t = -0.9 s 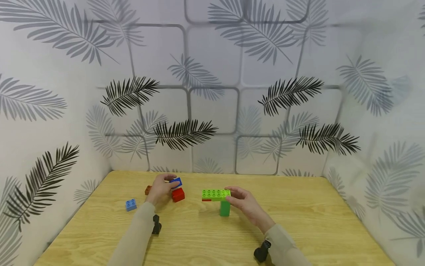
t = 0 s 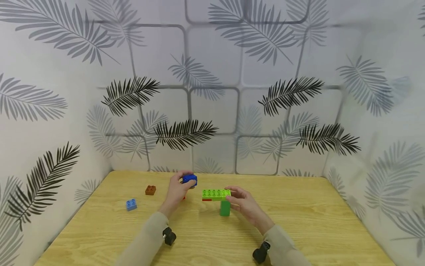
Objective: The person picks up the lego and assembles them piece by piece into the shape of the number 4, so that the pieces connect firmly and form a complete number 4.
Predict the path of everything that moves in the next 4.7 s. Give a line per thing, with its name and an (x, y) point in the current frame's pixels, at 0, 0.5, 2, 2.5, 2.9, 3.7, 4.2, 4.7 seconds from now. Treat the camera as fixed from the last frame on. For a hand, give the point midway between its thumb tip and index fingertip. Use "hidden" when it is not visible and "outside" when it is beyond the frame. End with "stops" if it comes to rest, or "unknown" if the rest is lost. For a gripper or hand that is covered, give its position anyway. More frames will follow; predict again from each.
dark blue lego brick: (190, 180) (206, 179) (225, 188) stops
left hand: (197, 173) (212, 173) (226, 182) (227, 183) (228, 183) (224, 185) (208, 182) (192, 179)

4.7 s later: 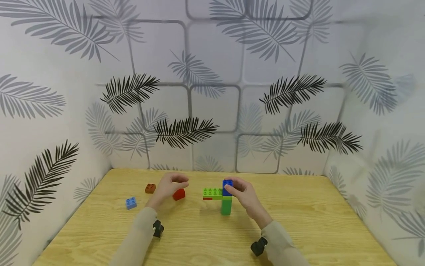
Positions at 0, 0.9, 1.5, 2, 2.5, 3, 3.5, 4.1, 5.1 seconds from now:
red lego brick: (179, 194) (178, 193) (179, 190) (188, 185) (194, 184) (206, 186) (208, 188) stops
left hand: (192, 177) (182, 186) (184, 182) (194, 176) (200, 175) (210, 179) (212, 185) (212, 187) (214, 181)

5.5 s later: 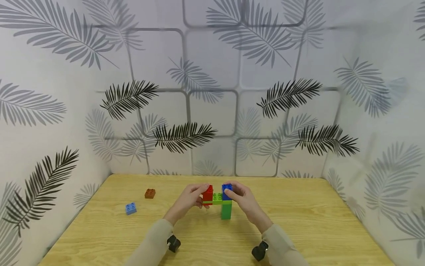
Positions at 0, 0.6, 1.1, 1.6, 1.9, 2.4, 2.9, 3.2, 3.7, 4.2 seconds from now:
left hand: (212, 182) (210, 183) (198, 178) (179, 176) (168, 178) (159, 180) (160, 188) (161, 191) (164, 194) (166, 189)

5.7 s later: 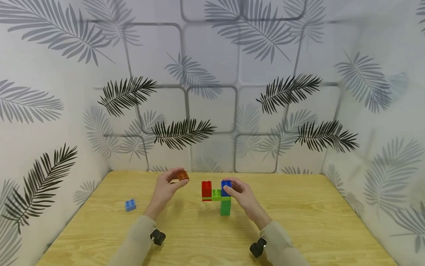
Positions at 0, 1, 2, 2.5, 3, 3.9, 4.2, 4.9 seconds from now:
brown lego brick: (183, 176) (204, 175) (223, 180) stops
left hand: (190, 171) (209, 170) (225, 175) (227, 177) (228, 178) (227, 178) (227, 178) (223, 177)

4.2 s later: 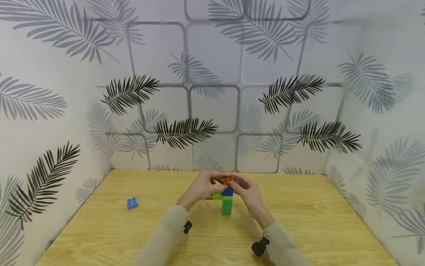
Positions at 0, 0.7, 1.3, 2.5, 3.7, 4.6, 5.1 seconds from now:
light blue lego brick: (132, 202) (132, 202) (132, 202) hidden (135, 203) (152, 198) (161, 189)
left hand: (229, 177) (225, 177) (202, 170) (163, 184) (146, 198) (162, 192) (172, 184)

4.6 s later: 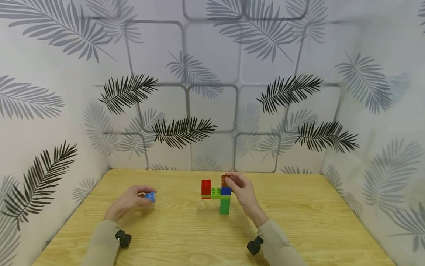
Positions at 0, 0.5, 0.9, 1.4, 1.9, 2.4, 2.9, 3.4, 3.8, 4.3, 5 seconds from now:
light blue lego brick: (150, 197) (159, 189) (167, 186) (174, 181) (188, 180) (202, 180) (206, 181) stops
left hand: (160, 191) (170, 183) (177, 180) (184, 174) (194, 175) (207, 176) (210, 175) (211, 180) stops

